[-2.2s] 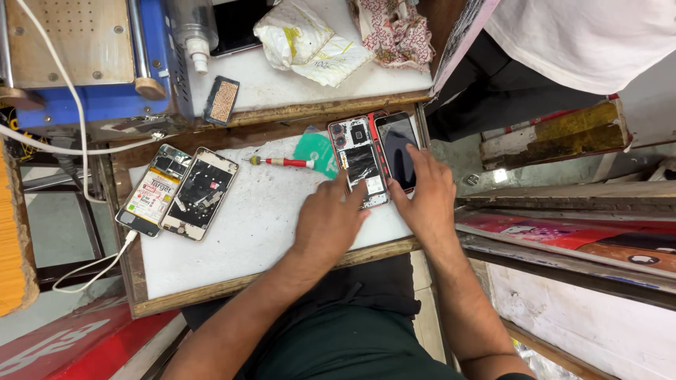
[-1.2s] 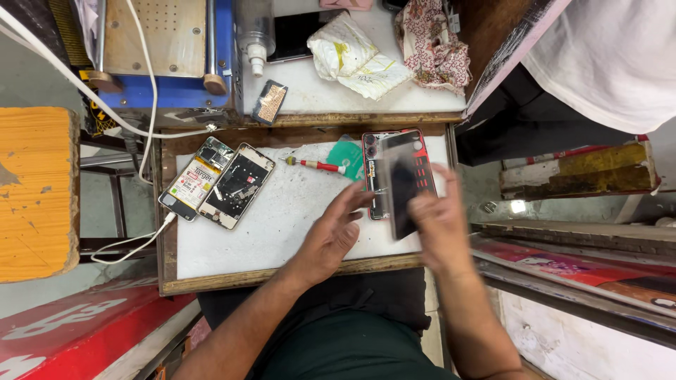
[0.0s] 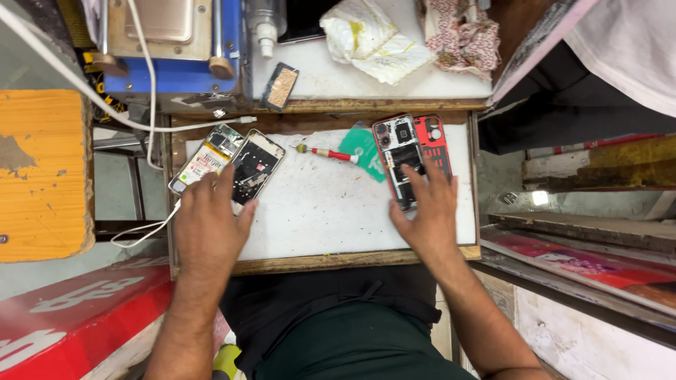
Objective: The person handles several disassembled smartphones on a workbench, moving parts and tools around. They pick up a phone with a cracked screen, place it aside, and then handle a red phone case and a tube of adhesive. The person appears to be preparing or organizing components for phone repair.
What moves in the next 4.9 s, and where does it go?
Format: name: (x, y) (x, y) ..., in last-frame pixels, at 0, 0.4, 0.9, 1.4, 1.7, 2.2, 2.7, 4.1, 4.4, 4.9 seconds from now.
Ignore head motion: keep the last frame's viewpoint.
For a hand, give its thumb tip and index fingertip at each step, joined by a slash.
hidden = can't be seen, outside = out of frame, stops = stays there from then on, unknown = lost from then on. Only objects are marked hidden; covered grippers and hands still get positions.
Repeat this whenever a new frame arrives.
phone back housing with black lining: (251, 169) (274, 189) (292, 204) (305, 211) stops
opened phone with yellow-white battery: (206, 161) (206, 161) (215, 165) (263, 192) (260, 193) (260, 192) (260, 192) (264, 193) (267, 193) (271, 191)
left hand: (257, 202)/(232, 163) (278, 230)/(253, 189) (232, 189)/(207, 151) (274, 216)/(255, 183) (294, 252)/(280, 240) (280, 223)/(281, 219) (127, 189)/(120, 178) (268, 155)/(270, 147) (261, 173)/(273, 156) (263, 182)/(274, 163)
right hand: (391, 204)/(406, 167) (377, 214)/(381, 188) (348, 224)/(342, 209) (339, 222)/(329, 210) (341, 219)/(332, 209) (340, 219)/(329, 210) (321, 200)/(311, 191) (301, 213)/(295, 192) stops

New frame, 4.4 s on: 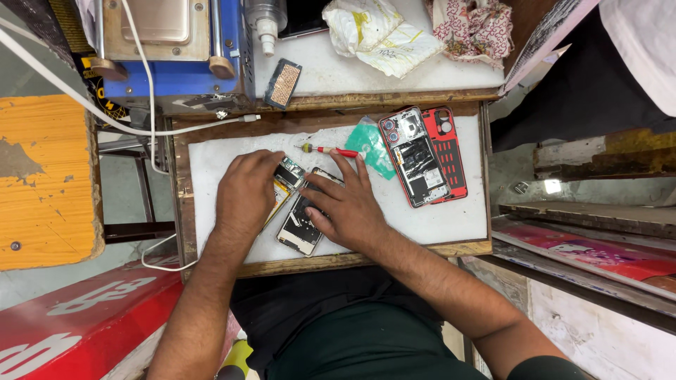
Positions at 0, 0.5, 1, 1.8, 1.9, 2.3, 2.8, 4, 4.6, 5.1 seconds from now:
opened phone with yellow-white battery: (275, 192) (278, 190) (280, 191) (281, 190) (285, 185) (279, 186) (279, 186) (271, 189) (277, 192) (317, 207)
left hand: (267, 172)/(279, 154) (270, 181)/(280, 161) (275, 182)/(282, 158) (277, 178)/(286, 158) (279, 177)/(284, 160) (265, 174)/(279, 152) (268, 177)/(281, 154) (262, 182)/(262, 152) (285, 218)/(266, 173) (328, 234)/(311, 192)
right hand: (309, 213)/(302, 192) (309, 212)/(303, 191) (310, 212)/(304, 191) (310, 212)/(302, 191) (310, 211)/(303, 190) (331, 187)/(322, 173) (331, 188)/(324, 174) (332, 186)/(326, 174) (348, 176)/(339, 164) (362, 170)/(353, 160)

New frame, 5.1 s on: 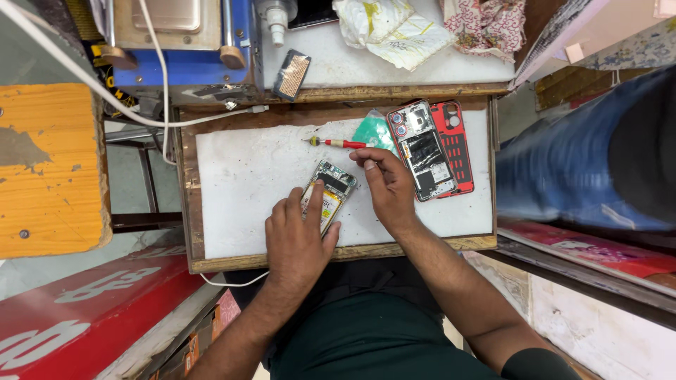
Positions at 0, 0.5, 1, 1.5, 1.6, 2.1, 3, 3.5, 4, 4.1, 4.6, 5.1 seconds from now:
opened phone with yellow-white battery: (323, 199) (227, 172) (233, 171) (230, 171) stops
opened red smartphone: (420, 150) (420, 150) (420, 150) (420, 150) (420, 150) (419, 148) (428, 157) (405, 195) (351, 190) (343, 201) stops
red screwdriver: (339, 142) (339, 142) (339, 142) (339, 142) (339, 142) (339, 142) (339, 142) (345, 137) (260, 188) (257, 193) (270, 182) (272, 181)
left hand: (333, 227)/(317, 185) (240, 197)/(211, 154) (242, 196)/(218, 146) (233, 206)/(209, 157) (232, 205)/(209, 157) (314, 205)/(312, 186) (314, 199)/(314, 182) (330, 143)/(331, 134) (270, 192)/(263, 184) (270, 200)/(262, 190) (271, 195)/(260, 182) (272, 194)/(262, 181)
right hand: (368, 163)/(359, 153) (356, 174)/(346, 166) (350, 179)/(339, 172) (394, 204)/(384, 196) (407, 201)/(400, 193) (407, 183)/(423, 141) (420, 193)/(441, 152) (409, 225)/(415, 188) (372, 217)/(362, 180) (396, 205)/(398, 171) (418, 195)/(420, 173) (397, 206)/(397, 189)

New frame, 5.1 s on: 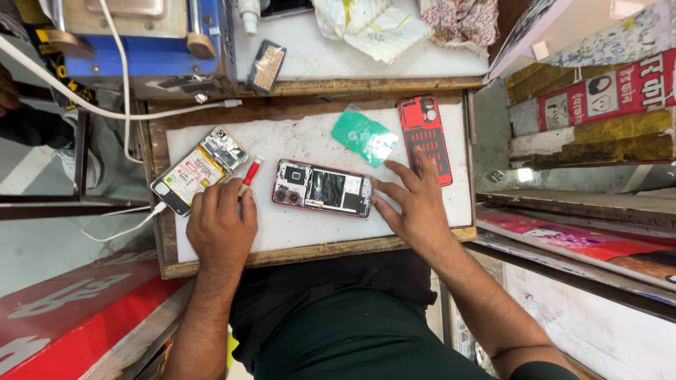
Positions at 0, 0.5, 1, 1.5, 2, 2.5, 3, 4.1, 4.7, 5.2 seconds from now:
white and yellow packaging sleeve: (370, 24) (357, 8) (318, 178) (327, 215) (322, 199) (329, 222) (335, 251) (400, 135) (413, 136) (412, 138)
left hand: (248, 192)/(238, 179) (250, 189)/(239, 175) (291, 178)/(284, 140) (303, 195)/(307, 174) (313, 211)/(290, 171) (283, 192)/(282, 171) (305, 196)/(309, 176) unknown
right hand: (377, 200)/(376, 184) (366, 63)/(364, 30) (349, 161)/(342, 151) (324, 193)/(329, 177) (344, 193)/(353, 181) (373, 204)/(369, 185) (358, 196)/(346, 193) (416, 115)/(366, 85) (439, 86)/(377, 86) (437, 98)/(386, 99)

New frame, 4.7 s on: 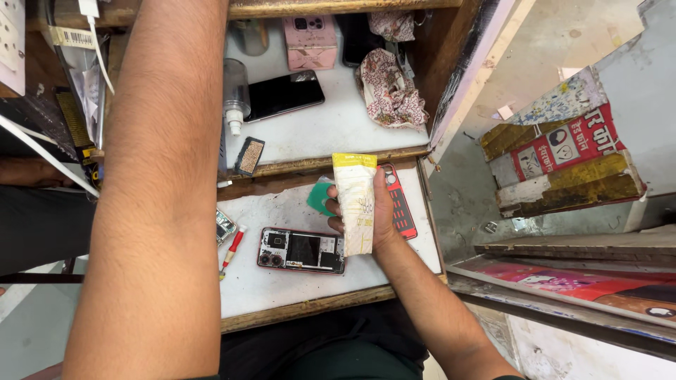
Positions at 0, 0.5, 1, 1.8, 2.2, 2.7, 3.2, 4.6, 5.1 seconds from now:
white and yellow packaging sleeve: (356, 202) (361, 204) (356, 202) (342, 202) (338, 207) (334, 203) (330, 194) hidden hidden
black phone screen panel: hidden (291, 164) (337, 255) hidden hidden hidden hidden hidden hidden
right hand: (387, 160)/(337, 164) (392, 168)/(348, 173) (383, 171)/(338, 174) (371, 180)/(321, 176) (367, 189)/(310, 191) (343, 193)/(311, 191) (345, 187)/(330, 175) (353, 173)/(319, 167) (350, 167)/(324, 162)

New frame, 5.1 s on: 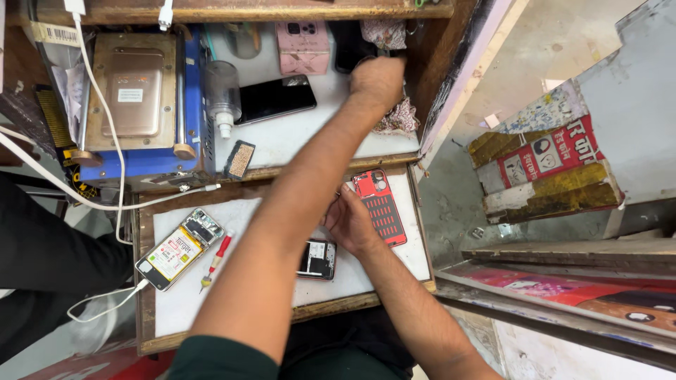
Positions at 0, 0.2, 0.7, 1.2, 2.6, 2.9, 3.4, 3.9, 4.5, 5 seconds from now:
black adhesive tube: hidden hidden (281, 224) (274, 246) (214, 291) (213, 287) (213, 280) (214, 272) (216, 262) (218, 255)
left hand: (398, 77)/(403, 67) (406, 61)/(410, 53) (264, 248)/(255, 237) (256, 260)/(261, 241) (209, 298)/(202, 285) (207, 295)/(199, 282) (208, 288)/(199, 275) (208, 280)/(201, 268) (212, 270)/(204, 256) (214, 261)/(206, 248)
right hand: (340, 172)/(314, 167) (339, 170)/(314, 168) (325, 194)/(310, 181) (301, 236)/(299, 232) (345, 196)/(335, 193) stops

